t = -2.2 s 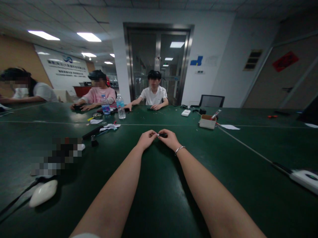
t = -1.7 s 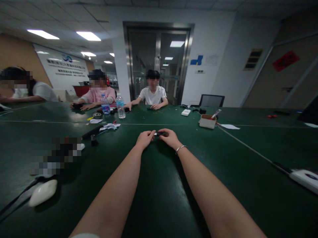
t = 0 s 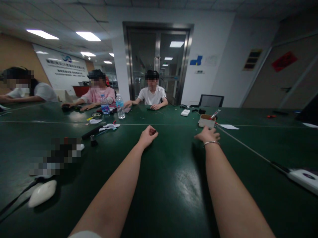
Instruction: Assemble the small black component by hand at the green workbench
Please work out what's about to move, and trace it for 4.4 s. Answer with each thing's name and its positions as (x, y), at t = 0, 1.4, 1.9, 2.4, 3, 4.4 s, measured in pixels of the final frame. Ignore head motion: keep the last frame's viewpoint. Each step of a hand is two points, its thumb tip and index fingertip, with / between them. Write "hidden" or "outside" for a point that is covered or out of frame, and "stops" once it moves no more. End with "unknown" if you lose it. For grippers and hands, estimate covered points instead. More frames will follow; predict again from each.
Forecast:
small black component with metal end: hidden (207, 133) hidden hidden (213, 140) (213, 140)
small black component with metal end: (94, 141) hidden hidden hidden (154, 134) (156, 137)
left hand: (158, 134)/(156, 131) (109, 136)/(104, 132) (113, 135)/(110, 130) (155, 135)/(156, 134) (155, 132)/(154, 129) (155, 132)/(153, 139)
right hand: (193, 133)/(198, 129) (203, 134)/(204, 134) unknown

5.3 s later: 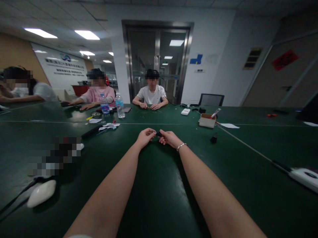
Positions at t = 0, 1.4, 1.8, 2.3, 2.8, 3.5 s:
left hand: (157, 133)/(155, 132) (154, 131)/(152, 139) (156, 135)/(155, 134) stops

